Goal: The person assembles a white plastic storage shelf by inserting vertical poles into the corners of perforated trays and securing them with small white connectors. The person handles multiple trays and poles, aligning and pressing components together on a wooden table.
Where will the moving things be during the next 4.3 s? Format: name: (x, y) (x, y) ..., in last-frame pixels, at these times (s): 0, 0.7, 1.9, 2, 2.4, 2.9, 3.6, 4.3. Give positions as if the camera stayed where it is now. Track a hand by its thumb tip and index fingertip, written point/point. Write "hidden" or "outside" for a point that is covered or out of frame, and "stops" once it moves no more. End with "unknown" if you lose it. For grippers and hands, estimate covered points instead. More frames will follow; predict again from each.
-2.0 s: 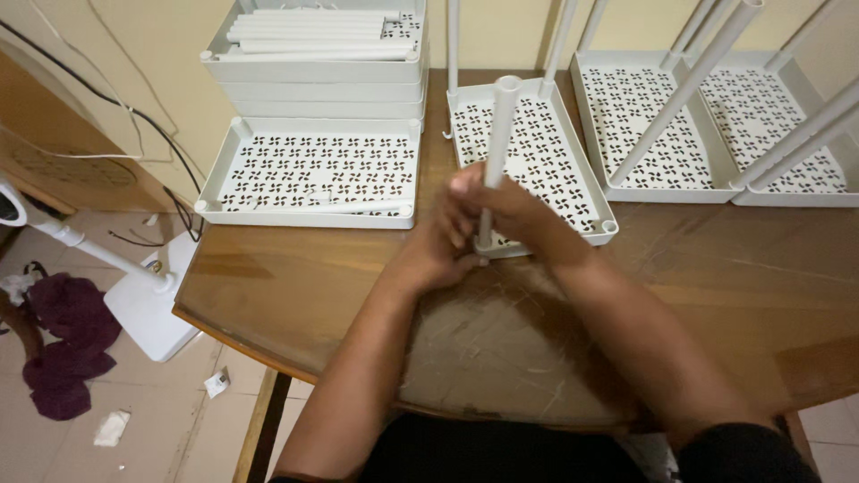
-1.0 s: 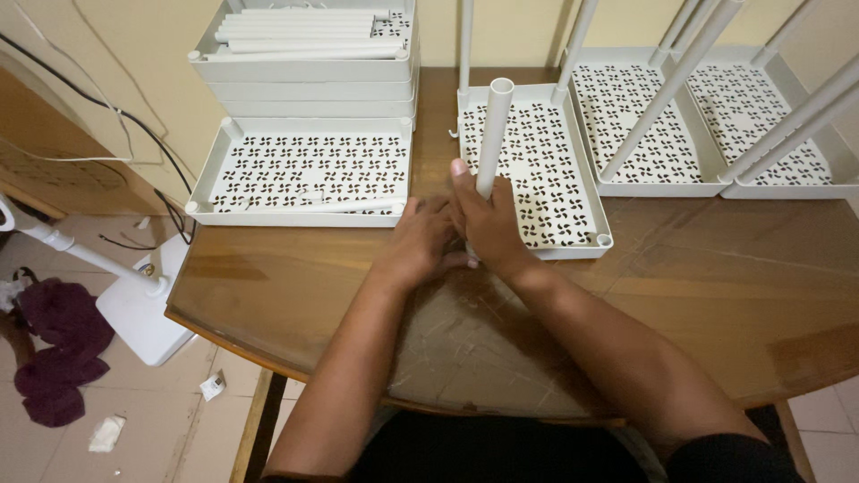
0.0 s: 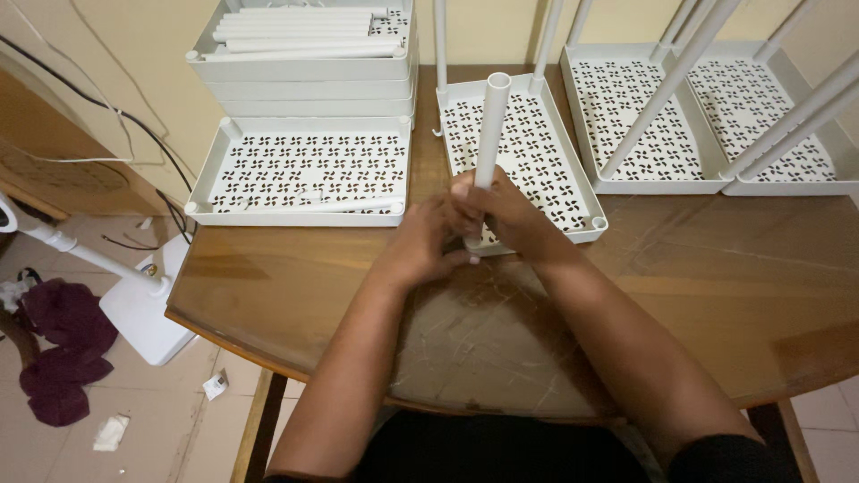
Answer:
white plastic pole: (486, 160) (484, 158) (493, 151) (492, 151) (491, 149) (501, 143) (486, 148) (482, 146)
left hand: (474, 261)/(466, 219) (476, 266)/(471, 233) (477, 257)/(464, 214) (477, 256)/(464, 207) (473, 251)/(479, 214) (471, 247)/(479, 207) (466, 248)/(477, 213) (469, 244)/(475, 206)
right hand: (455, 187)/(472, 216) (444, 181)/(468, 215) (459, 186)/(473, 207) (462, 182)/(474, 207) (453, 175)/(478, 208) (475, 140)/(471, 192) (455, 171)/(475, 208) (449, 166)/(471, 204)

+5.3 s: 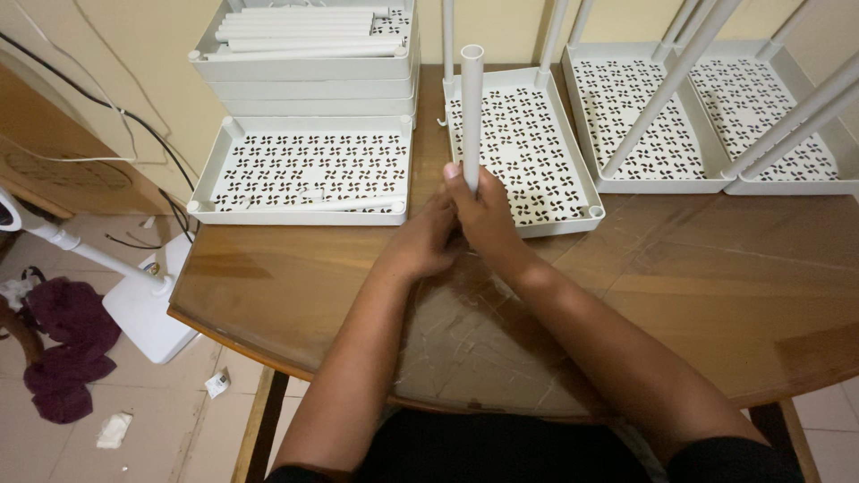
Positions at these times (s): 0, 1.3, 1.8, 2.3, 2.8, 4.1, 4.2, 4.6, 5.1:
white plastic pole: (471, 137) (533, 123) (490, 111) (435, 160) (377, 181) (316, 196) (316, 197) (314, 198) (322, 196)
small white plastic hook: hidden hidden hidden (442, 193) (442, 193) (442, 193) (442, 193) (442, 194) (451, 210)
left hand: (463, 243)/(473, 203) (471, 216)/(473, 168) (437, 187)/(441, 173) (382, 185)/(386, 163) (403, 196)/(421, 166) (367, 203)/(365, 187) (369, 205)/(369, 190) (380, 190)/(375, 180) (442, 223)/(448, 175)
right hand: (448, 170)/(452, 197) (486, 155)/(477, 170) (449, 173)/(442, 157) (504, 135)/(507, 129) (442, 178)/(450, 168) (446, 182)/(451, 180) (446, 183)/(449, 183) (448, 192)/(456, 186) (451, 221)/(469, 213)

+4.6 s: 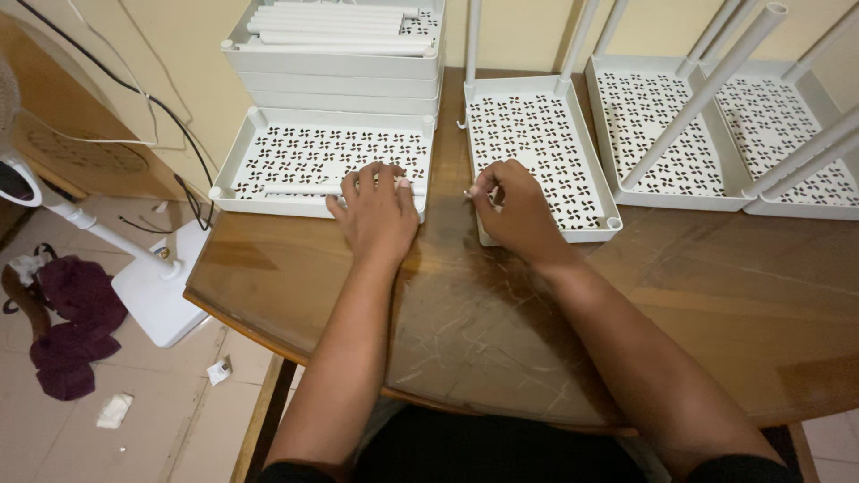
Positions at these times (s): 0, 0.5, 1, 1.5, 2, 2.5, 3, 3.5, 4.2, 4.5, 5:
white perforated plastic tray: (538, 160) (544, 171) (546, 188) stops
white plastic pole: (472, 30) (480, 34) (480, 45) (473, 49) (486, 44) stops
small white plastic hook: (468, 193) (476, 209) (477, 216) (486, 227) (483, 225) (483, 224) (482, 222) (482, 217) stops
left hand: (406, 185)/(401, 176) (466, 222)/(477, 174) (474, 228)/(483, 203) (473, 242)/(491, 215) (472, 235)/(488, 211) (471, 235)/(486, 215) (472, 233)/(484, 212) (471, 228)/(483, 209) (470, 224)/(482, 210) (474, 218)/(479, 205) (479, 218)/(474, 209)
right hand: (474, 191)/(482, 186) (475, 220)/(492, 213) (502, 217)/(494, 213) (504, 229)/(497, 222) (498, 248)/(483, 218) (498, 247)/(483, 218) (491, 249)/(484, 218) (490, 248)/(481, 216) stops

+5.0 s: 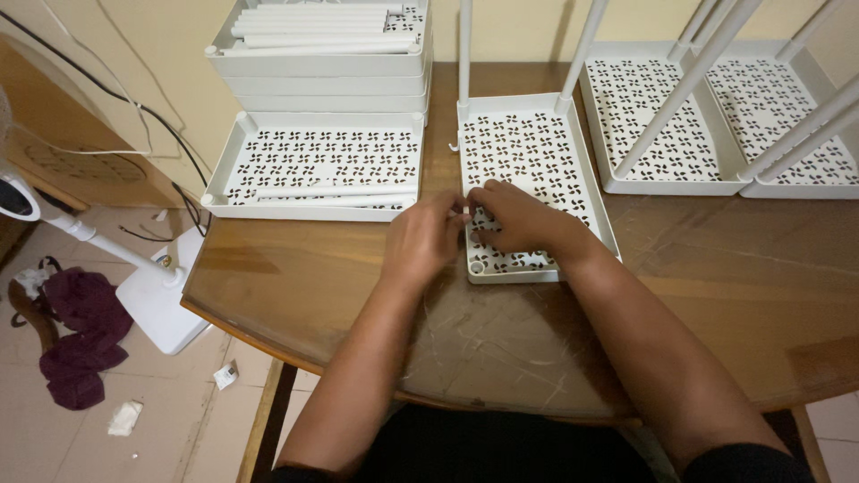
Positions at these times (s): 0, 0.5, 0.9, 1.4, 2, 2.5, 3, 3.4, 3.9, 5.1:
white perforated plastic tray: (532, 186) (531, 186) (531, 187) (529, 186) (528, 187) (537, 204) (534, 207) (542, 237) (547, 257) (531, 257)
white plastic pole: (464, 39) (464, 39) (464, 39) (464, 39) (464, 39) (460, 49) (456, 48) (471, 61) (486, 70) (486, 67)
small white plastic hook: (464, 211) (466, 207) (454, 188) (398, 183) (407, 188) hidden hidden hidden hidden hidden
small white plastic hook: (454, 148) (454, 148) (454, 148) (454, 148) (454, 148) (454, 148) (454, 148) (453, 174) (452, 205) (455, 191)
left hand: (466, 215)/(460, 206) (464, 210)/(458, 205) (448, 192)/(445, 192) (404, 190)/(399, 176) (410, 197)/(412, 181) (462, 209)/(461, 187) (473, 205)/(466, 173) (479, 233)/(466, 202) (479, 217)/(449, 186) (467, 218)/(462, 180)
right hand: (476, 239)/(473, 210) (477, 240)/(472, 213) (477, 240)/(473, 216) (475, 240)/(473, 218) (469, 218)/(464, 188) (469, 245)/(478, 226) (472, 285)/(486, 255) (505, 231)/(498, 226) (519, 195)/(502, 189) (482, 199)/(469, 182)

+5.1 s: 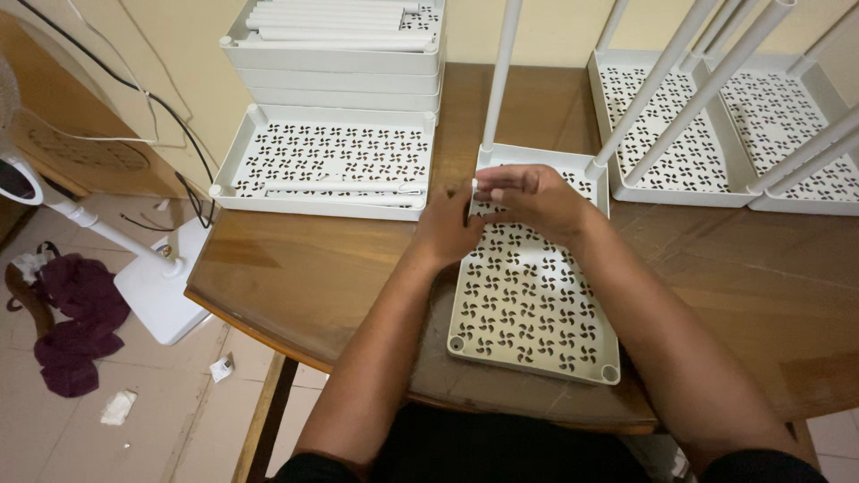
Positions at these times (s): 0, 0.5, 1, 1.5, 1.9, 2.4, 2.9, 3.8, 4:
left hand: (475, 217)/(472, 179) (475, 210)/(465, 200) (478, 210)/(461, 198) (473, 207)/(464, 193) (473, 204)/(469, 189) (474, 204)/(464, 192) (476, 205)/(460, 194) (475, 202)/(459, 177) (472, 202)/(454, 176)
right hand: (492, 198)/(479, 181) (484, 209)/(473, 197) (479, 216)/(474, 197) (481, 204)/(473, 186) (477, 204)/(470, 177) (476, 207)/(470, 176) (478, 207)/(469, 174) (477, 205)/(467, 168) (481, 203)/(465, 164)

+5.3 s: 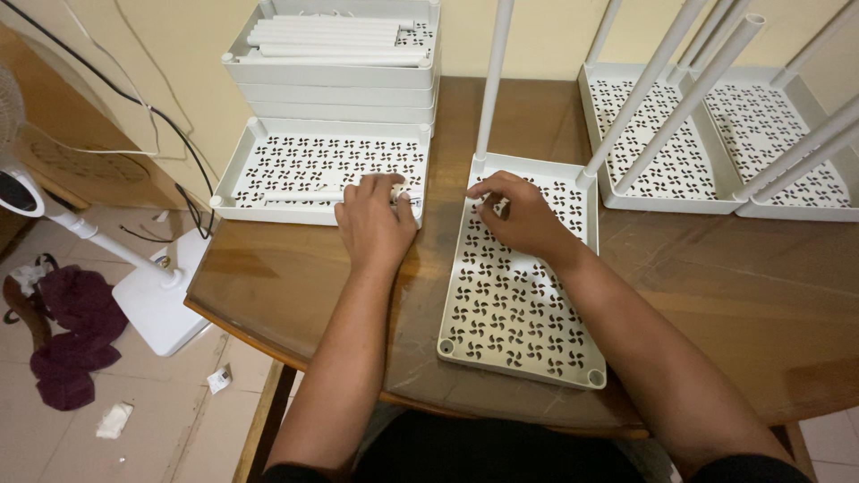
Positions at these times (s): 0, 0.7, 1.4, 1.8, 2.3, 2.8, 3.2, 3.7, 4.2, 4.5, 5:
white perforated plastic tray: (526, 266) (535, 295) (537, 316) (539, 323) stops
white plastic pole: (494, 75) (481, 93) (494, 101) (506, 111) stops
left hand: (403, 199)/(400, 183) (477, 230)/(471, 183) (477, 227)/(479, 180) (493, 201)/(491, 187) (489, 208)/(490, 196) (485, 215)/(485, 204) stops
right hand: (481, 213)/(471, 198) (487, 269)/(483, 247) (481, 182)/(493, 141) (477, 124)/(476, 149) (483, 128)/(492, 168) (479, 134)/(503, 168) (480, 139)/(484, 168) (482, 131)/(485, 171) (480, 135)/(503, 168) (476, 140)/(487, 168) (482, 143)/(481, 173)

